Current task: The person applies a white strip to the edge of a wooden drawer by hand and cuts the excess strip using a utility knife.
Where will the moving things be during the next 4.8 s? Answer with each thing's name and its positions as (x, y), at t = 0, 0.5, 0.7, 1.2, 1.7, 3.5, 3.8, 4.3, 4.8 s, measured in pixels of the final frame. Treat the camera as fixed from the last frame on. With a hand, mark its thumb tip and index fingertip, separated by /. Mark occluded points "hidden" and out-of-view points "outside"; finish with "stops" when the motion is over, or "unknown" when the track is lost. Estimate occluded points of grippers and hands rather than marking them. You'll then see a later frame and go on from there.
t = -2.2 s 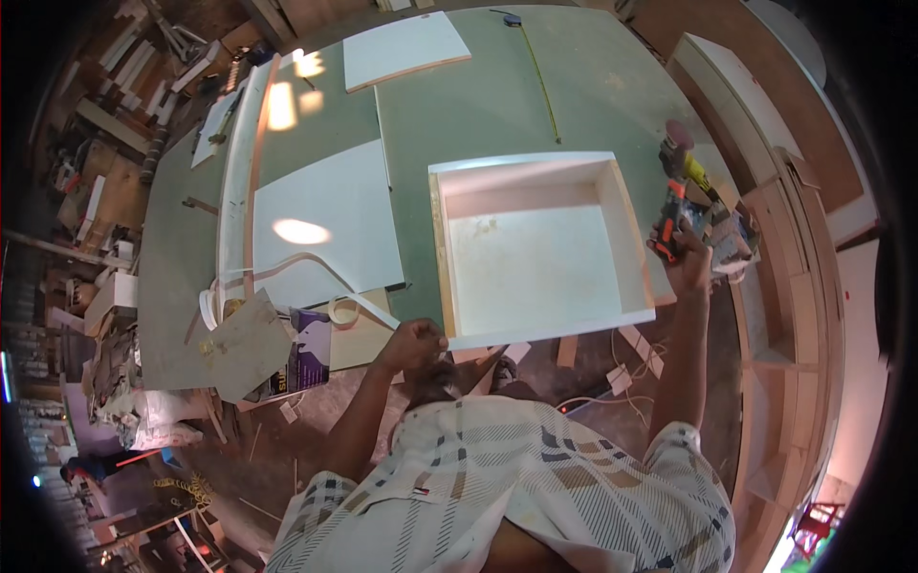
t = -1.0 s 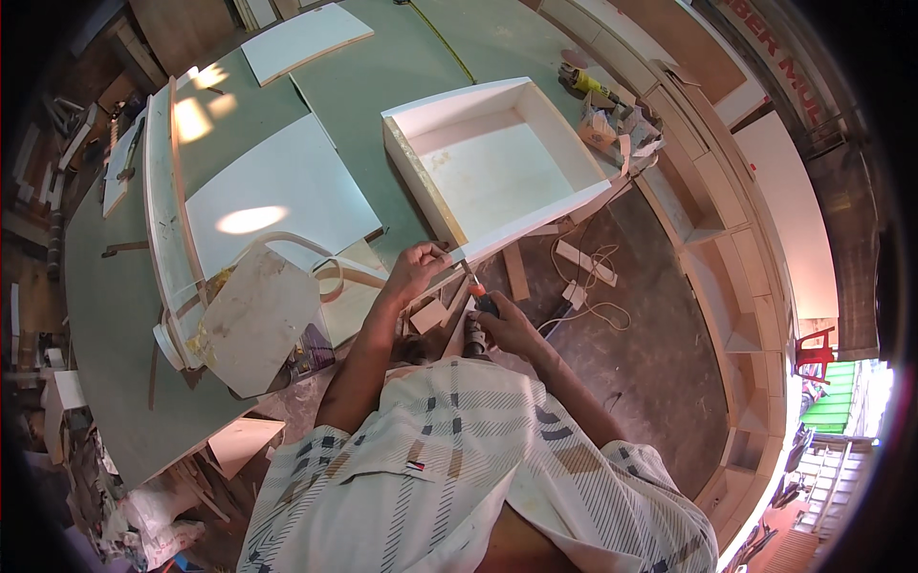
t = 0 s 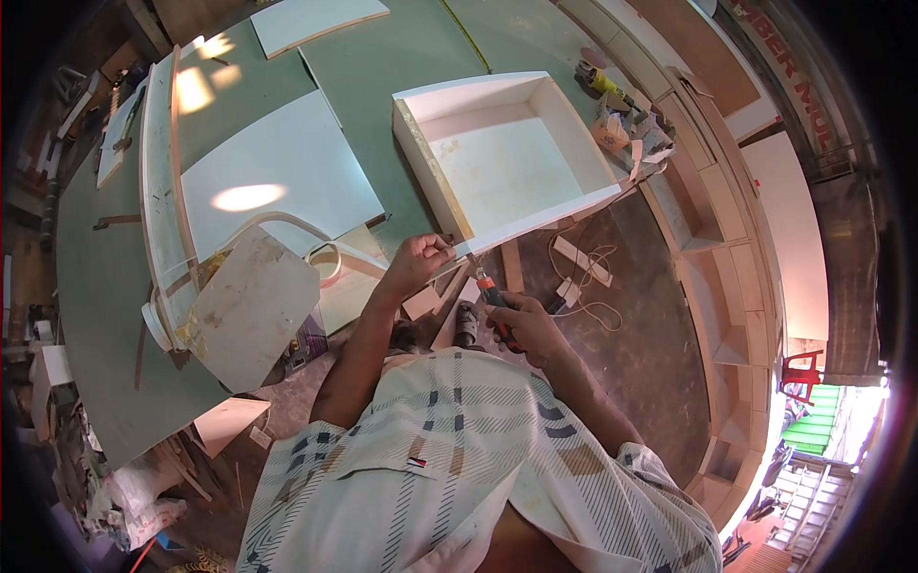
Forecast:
orange and black utility knife: (492, 295) (497, 294) (498, 291) (499, 288) (500, 287) (503, 276) (504, 276) (496, 254) (598, 214)
left hand: (453, 247)/(452, 252) (455, 248)/(453, 251) (456, 249)/(454, 251) (457, 249)/(453, 252) (456, 249)/(452, 254) (456, 244)/(450, 247) (456, 244)/(451, 246) (453, 246)/(449, 250) (430, 235)/(428, 240)
right hand: (488, 305)/(485, 304) (488, 300)/(486, 301) (490, 297)/(488, 299) (491, 293)/(492, 300) (490, 289)/(490, 294) (488, 276)/(490, 284) (487, 275)/(490, 283) (484, 254)/(483, 264) (567, 196)/(576, 210)

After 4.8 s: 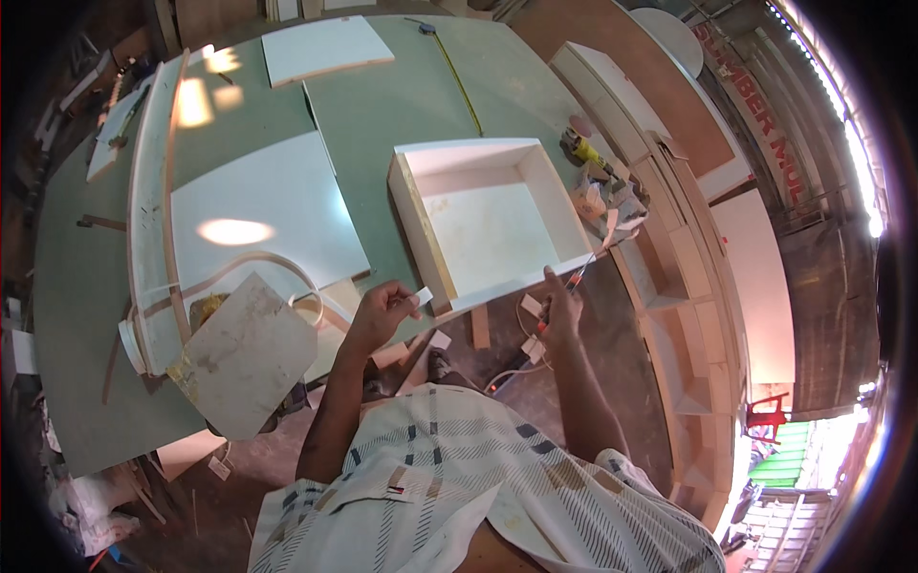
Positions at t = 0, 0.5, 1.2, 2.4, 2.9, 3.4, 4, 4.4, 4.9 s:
white wooden drawer: (488, 223) (486, 217) (440, 214) (460, 216) stops
orange and black utility knife: (572, 282) (564, 254) (530, 173) (543, 198) stops
short white edging strip: (341, 309) (374, 286) (442, 270) (469, 241) (401, 284) (441, 208) (490, 284) (505, 300) (514, 285)
left hand: (415, 296)/(412, 300) (377, 282)/(377, 283) (434, 243)/(422, 243) (379, 231)/(350, 208) (362, 222)/(361, 243) (290, 190)/(305, 218) (482, 319)/(475, 318) (457, 321)/(449, 332) (465, 310)/(456, 317)
right hand: (546, 266)/(552, 279) (533, 260)/(552, 257) (508, 172)/(511, 169) (514, 207)/(492, 203) (500, 331)/(483, 328) (522, 261)/(513, 262) (515, 256)/(504, 240) (551, 277)/(547, 276) (559, 269)/(557, 271)

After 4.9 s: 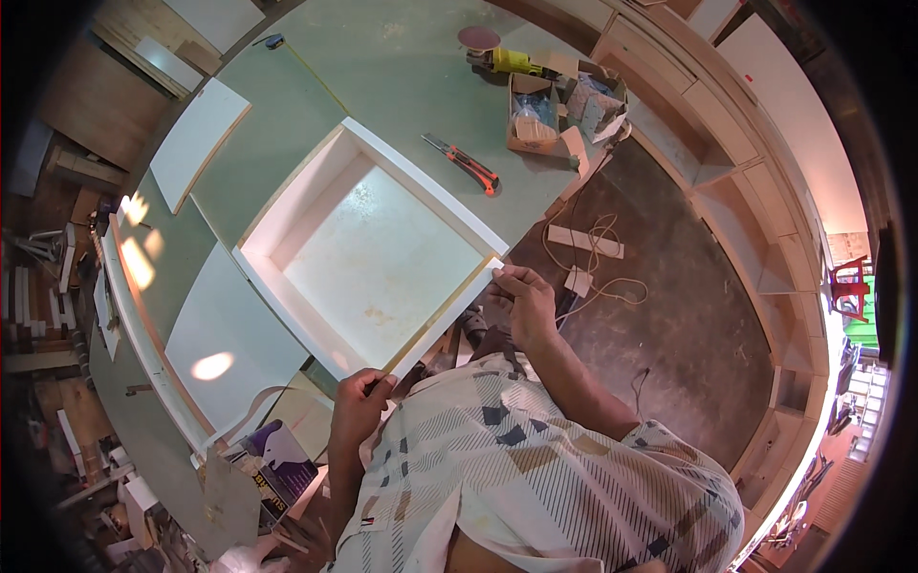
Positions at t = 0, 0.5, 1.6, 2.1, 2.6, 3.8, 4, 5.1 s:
short white edging strip: (442, 319) (445, 316) (443, 318) (444, 317) (445, 317) (431, 330) (428, 337) (410, 353)
left hand: (392, 376)/(392, 381) (395, 374)/(397, 380) (392, 373)/(395, 379) (391, 375)/(394, 381) (390, 373)/(394, 379) (380, 387)/(378, 396) (375, 394)/(373, 402) (365, 399)/(358, 408)
right hand: (500, 267)/(501, 268) (500, 262)/(502, 267) (500, 258)/(502, 265) (500, 259)/(504, 267) (497, 264)/(501, 270) (492, 277)/(467, 252) (480, 298)/(456, 282) (443, 330)/(425, 319)

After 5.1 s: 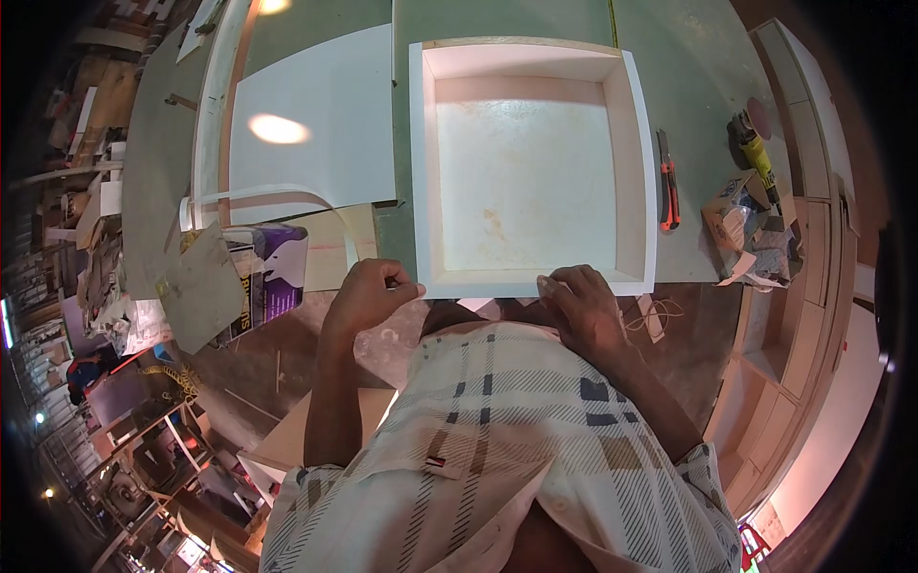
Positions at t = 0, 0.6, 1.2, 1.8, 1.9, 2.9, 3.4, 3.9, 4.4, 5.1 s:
short white edging strip: (502, 289) (502, 290) (518, 279) (531, 268) (534, 268) (492, 268) (481, 268) (492, 268) (492, 265) (485, 263)
left hand: (419, 287)/(403, 289) (421, 286)/(404, 290) (426, 284)/(415, 281) (427, 270)/(417, 272) (428, 269)/(417, 273) (589, 288)/(587, 261) (592, 286)/(586, 265) (608, 284)/(596, 266) (610, 264)/(582, 264) (599, 268)/(578, 262)
right hand: (549, 299)/(546, 277) (550, 297)/(547, 278) (513, 312)/(518, 324) (474, 270)/(473, 286) (509, 268)/(503, 283) (634, 273)/(639, 262) (635, 262)/(633, 265) (627, 261)/(631, 262) (626, 261)/(631, 259) (639, 256)/(632, 260)

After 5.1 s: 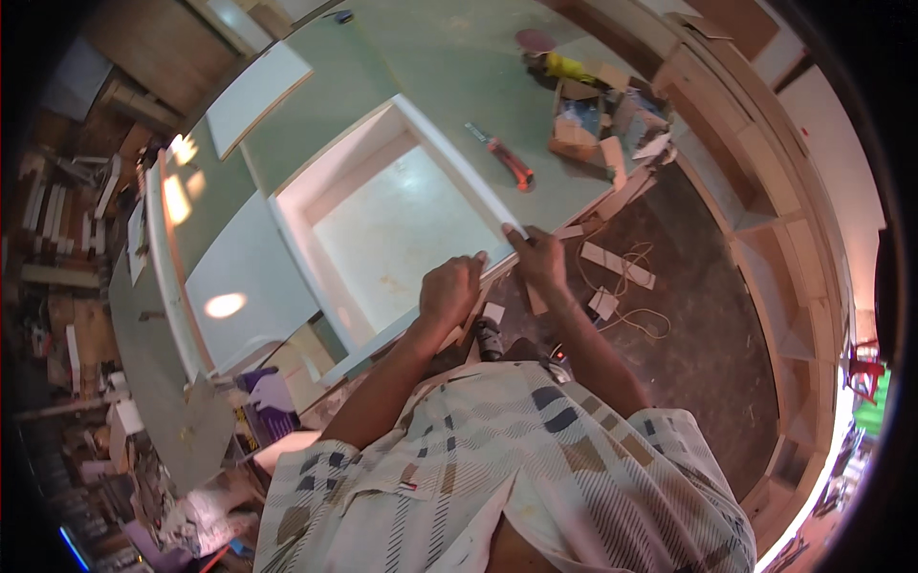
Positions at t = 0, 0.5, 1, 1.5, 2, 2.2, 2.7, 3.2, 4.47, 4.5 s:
orange and black utility knife: (503, 158) (503, 158) (503, 158) (498, 151) (518, 185) (437, 309) (383, 400) (374, 409) hidden hidden
short white edging strip: (412, 317) (440, 300) (454, 296) (454, 296) (454, 296) (454, 296) (463, 285) (458, 290) (435, 304) (435, 304)
left hand: (483, 257)/(472, 266) (435, 308)/(414, 270) (369, 331)/(333, 308) (368, 344)/(359, 343) (369, 340)/(360, 339) (376, 337)/(369, 340) (379, 331)/(376, 332) (382, 330)/(378, 330) (372, 328)/(371, 330) (371, 326)/(371, 327)
right hand: (508, 224)/(516, 232) (512, 221)/(525, 225) (547, 194)/(552, 200) (509, 156)/(521, 140) (524, 144)/(525, 137) (473, 244)/(465, 230) (392, 348)/(408, 346) (387, 353)/(399, 350) (428, 375)/(425, 362) (440, 384)/(428, 369)

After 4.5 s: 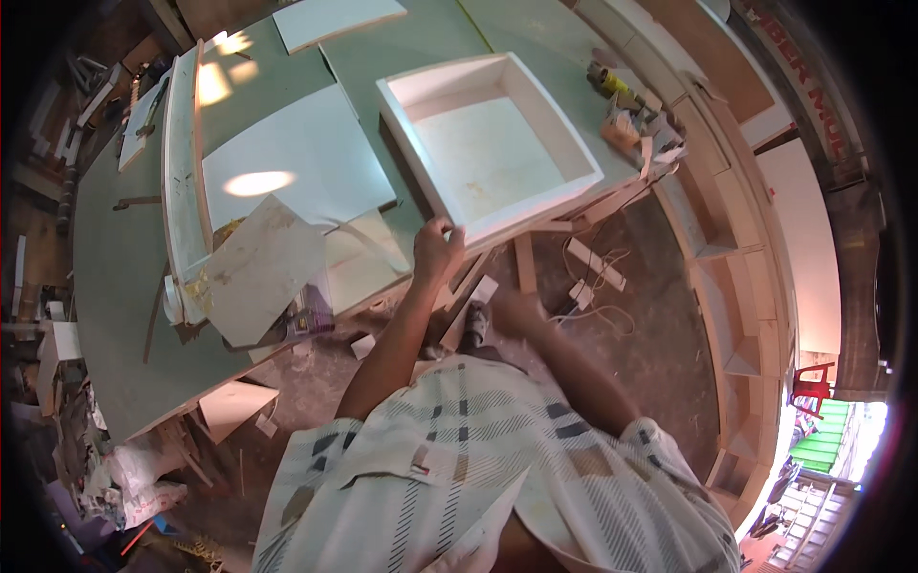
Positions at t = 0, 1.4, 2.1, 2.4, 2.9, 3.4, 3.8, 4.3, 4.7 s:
white wooden drawer: (485, 145) (511, 153) (474, 153) (474, 146) (487, 134) (500, 144) (510, 142) stops
orange and black utility knife: hidden (612, 226) (517, 74) (518, 61) (565, 163) (591, 156) (597, 177) (601, 152) (601, 152)
long white edging strip: (331, 222) (370, 225) (312, 208) (327, 212) (326, 218) (353, 203) (376, 198) (422, 196) (419, 231)
left hand: (461, 219)/(454, 224) (371, 227)/(367, 230) (414, 233)/(403, 231) (431, 231)/(419, 228) (409, 215)/(401, 203) (454, 221)/(457, 198) (479, 205)/(480, 182) (526, 186)/(515, 166) (481, 238)/(476, 246)
right hand: (500, 297)/(490, 282) (596, 199)/(600, 185) (522, 84)/(508, 78) (514, 68)/(496, 65) (551, 167)/(564, 156) (567, 146)/(570, 144) (578, 139)/(585, 149) (538, 175)/(528, 181) (587, 203)/(584, 205)

